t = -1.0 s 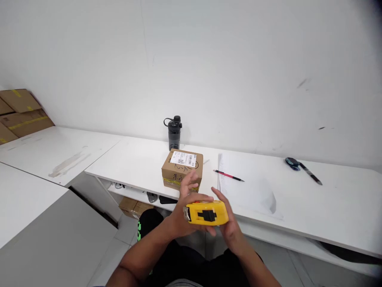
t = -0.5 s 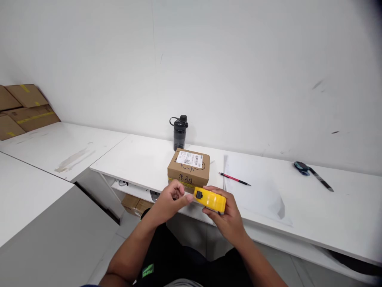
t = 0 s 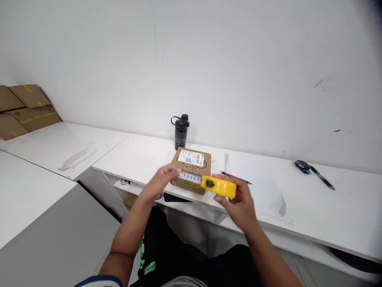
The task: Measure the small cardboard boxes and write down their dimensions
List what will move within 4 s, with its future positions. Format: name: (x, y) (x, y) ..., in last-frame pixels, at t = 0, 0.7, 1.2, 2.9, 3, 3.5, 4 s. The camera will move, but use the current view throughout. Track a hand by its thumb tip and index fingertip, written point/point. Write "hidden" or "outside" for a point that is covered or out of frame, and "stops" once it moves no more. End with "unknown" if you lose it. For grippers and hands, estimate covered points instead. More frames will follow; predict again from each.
yellow tape measure: (218, 187) (224, 164) (193, 192) (211, 166) (206, 160) (195, 164) (212, 163)
small cardboard box with yellow tape: (191, 168) (191, 168) (191, 168) hidden (176, 175) stops
left hand: (181, 169)/(175, 176) (177, 157)/(171, 165) (196, 135)/(190, 142) unknown
right hand: (215, 195)/(225, 180) (222, 166)/(225, 156) (186, 195)/(192, 179) (203, 170)/(219, 157) (198, 167)/(215, 150) (196, 172)/(196, 149) (212, 169)/(210, 153)

